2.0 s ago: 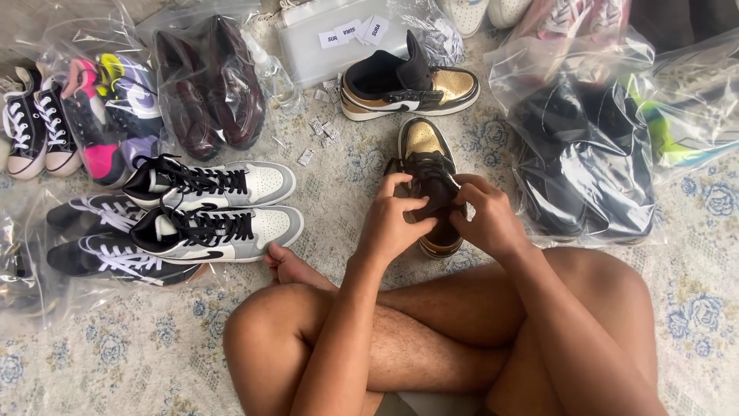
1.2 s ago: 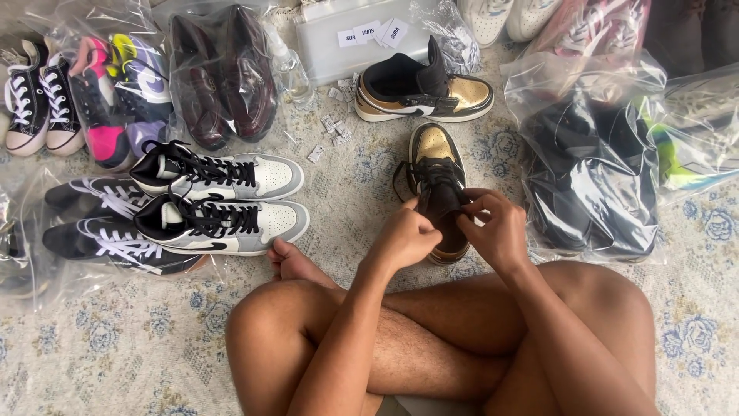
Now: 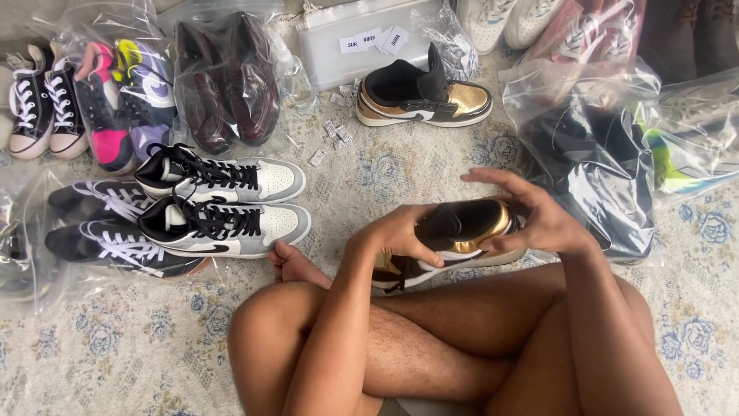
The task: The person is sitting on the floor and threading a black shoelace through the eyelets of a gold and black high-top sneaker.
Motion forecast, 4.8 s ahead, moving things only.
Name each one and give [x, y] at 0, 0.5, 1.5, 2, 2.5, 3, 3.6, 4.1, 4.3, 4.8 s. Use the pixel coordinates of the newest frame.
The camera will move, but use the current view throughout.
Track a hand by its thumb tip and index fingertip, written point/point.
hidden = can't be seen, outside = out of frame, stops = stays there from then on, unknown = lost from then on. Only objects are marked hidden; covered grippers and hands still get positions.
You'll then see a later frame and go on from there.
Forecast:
gold and black sneaker: [448, 239] [454, 181] [444, 191] stops
black shoelace: [398, 270] [440, 257] [442, 206] [439, 211] [441, 208] [442, 203] [456, 198] [458, 208] [449, 203] [444, 196]
left hand: [443, 268]/[450, 223] [463, 197]/[428, 171] [454, 253]/[406, 188] [435, 223]/[418, 197] [440, 202]/[442, 212] [429, 204]/[437, 212] [402, 238]/[409, 253] [348, 354]/[326, 363] [385, 256]/[373, 269] [462, 217]/[419, 176]
right hand: [490, 252]/[473, 174] [448, 181]/[477, 148] [447, 219]/[452, 237] [443, 240]/[421, 261] [444, 213]/[435, 235] [458, 197]/[447, 203] [570, 247]/[557, 276] [669, 383]/[665, 405] [516, 267]/[560, 298] [447, 153]/[448, 136]

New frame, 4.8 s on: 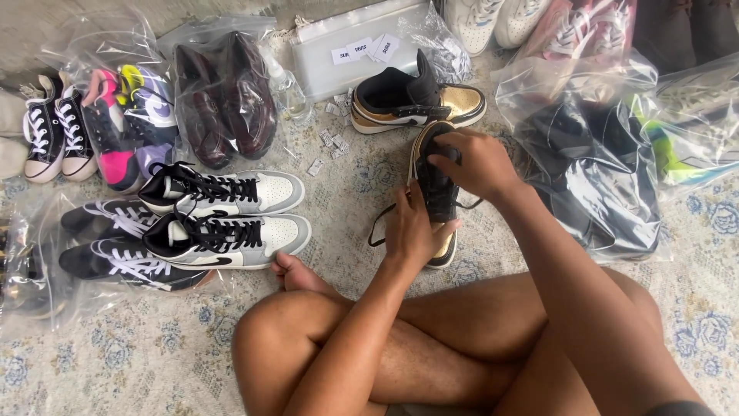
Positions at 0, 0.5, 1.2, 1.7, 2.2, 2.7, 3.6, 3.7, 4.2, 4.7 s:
black shoelace: [439, 205] [439, 205] [439, 205] [439, 205] [439, 205] [439, 205] [445, 216] [448, 218] [458, 235] [451, 233]
left hand: [457, 220]/[412, 182] [456, 228]/[410, 188] [456, 228]/[411, 187] [456, 226]/[412, 187] [457, 227]/[412, 187] [426, 212]/[415, 193] [427, 210]/[427, 223] [421, 211]/[417, 226] [324, 323]/[319, 326] [417, 259]/[394, 251]
right hand: [437, 158]/[438, 142] [448, 152]/[446, 152] [454, 151]/[451, 152] [452, 152]/[450, 153] [462, 146]/[463, 137] [452, 207]/[463, 210] [459, 229]/[458, 245] [474, 231]/[471, 245] [590, 334]/[601, 363] [572, 252]/[501, 236]

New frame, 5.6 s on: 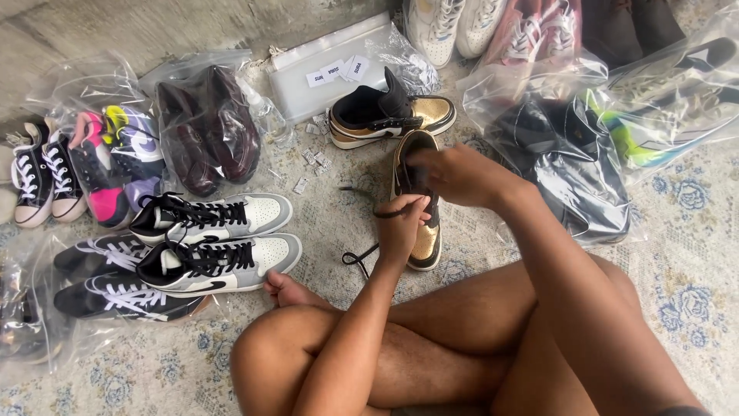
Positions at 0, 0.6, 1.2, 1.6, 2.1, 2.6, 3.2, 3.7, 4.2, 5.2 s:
black shoelace: [410, 206] [421, 204] [412, 190] [405, 189] [420, 205] [406, 204] [402, 202] [397, 202] [409, 217] [405, 210]
left hand: [428, 197]/[427, 200] [416, 193]/[415, 193] [373, 172]/[376, 173] [371, 171]/[375, 173] [414, 206]/[402, 180] [373, 193]/[374, 185] [328, 185]/[327, 176] [291, 181]/[284, 177] [366, 182]/[364, 176] [391, 191]/[390, 187]
right hand: [433, 180]/[409, 162] [430, 195]/[422, 190] [433, 198]/[427, 194] [425, 195]/[422, 199] [423, 197]/[421, 201] [435, 214]/[436, 220] [452, 214]/[449, 218] [453, 207]/[453, 216] [435, 198]/[431, 199] [420, 187]/[408, 181]

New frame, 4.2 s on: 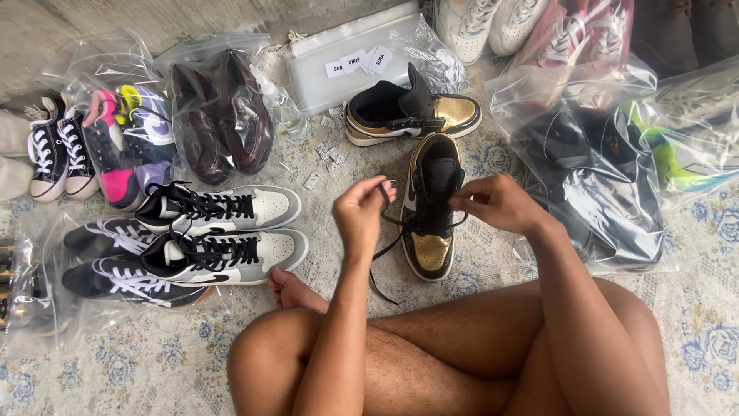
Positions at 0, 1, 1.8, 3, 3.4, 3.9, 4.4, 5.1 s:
black shoelace: [427, 223] [424, 214] [424, 213] [428, 206] [429, 205] [442, 198] [444, 199] [429, 198]
left hand: [385, 183]/[383, 177] [410, 193]/[410, 189] [413, 194]/[412, 189] [422, 197]/[410, 191] [422, 200]/[413, 189] [423, 198]/[416, 189] [420, 203]/[408, 190] [392, 178]/[400, 186]
right hand: [457, 204]/[453, 205] [442, 192]/[429, 184] [441, 192]/[428, 182] [430, 194]/[423, 188] [435, 195]/[428, 188] [480, 198]/[475, 191] [502, 211]/[499, 198] [445, 194]/[451, 189]

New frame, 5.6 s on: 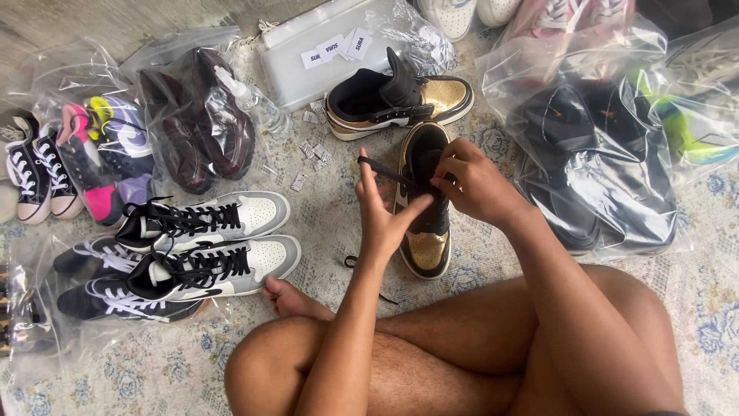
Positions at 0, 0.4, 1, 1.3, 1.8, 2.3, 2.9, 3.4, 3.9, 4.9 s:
black shoelace: [413, 188] [415, 189] [436, 188] [441, 191] [447, 192] [446, 197] [425, 214] [428, 208] [428, 207] [407, 217]
left hand: [434, 192]/[361, 149] [426, 202]/[381, 155] [423, 202]/[404, 163] [423, 204]/[407, 175] [422, 200]/[406, 166] [422, 202]/[412, 161] [419, 210]/[415, 161] [416, 213]/[416, 162] [418, 213]/[415, 165] [399, 182]/[419, 209]
right hand: [438, 183]/[441, 179] [451, 186]/[451, 181] [521, 193]/[517, 187] [532, 199]/[528, 194] [571, 208]/[561, 204] [569, 212]/[573, 219] [427, 190]/[429, 182] [433, 183]/[441, 184] [437, 190]/[448, 187] [377, 287]/[395, 293]

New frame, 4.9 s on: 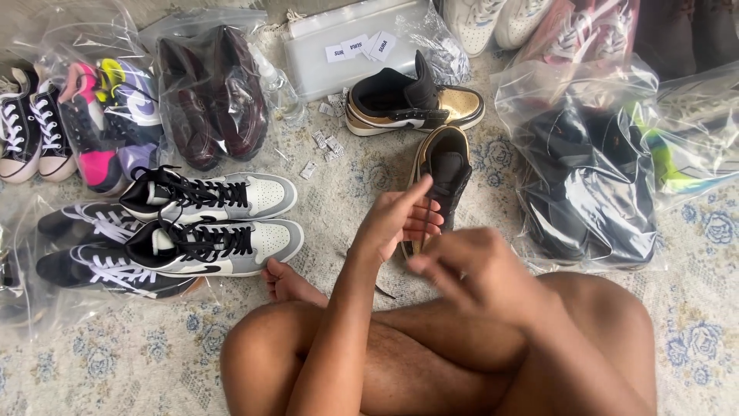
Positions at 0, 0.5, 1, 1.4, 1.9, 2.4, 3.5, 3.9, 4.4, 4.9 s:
black shoelace: [434, 208] [422, 202] [422, 197] [423, 198] [424, 196] [422, 199] [452, 214] [462, 216] [464, 211] [455, 210]
left hand: [424, 177]/[435, 207] [378, 192]/[381, 192] [377, 186]/[375, 163] [388, 185]/[385, 170] [392, 186]/[390, 175] [393, 187]/[390, 174] [426, 203]/[432, 196] [450, 219]/[447, 224] [430, 202]/[435, 190] [449, 227]/[447, 226]
right hand: [414, 265]/[427, 273] [370, 336]/[390, 315] [403, 247]/[402, 242] [401, 244]/[397, 224] [414, 238]/[420, 243] [425, 225]/[438, 232] [486, 222]/[483, 236] [481, 214]/[496, 236] [485, 231]/[500, 249] [487, 205]/[478, 219]

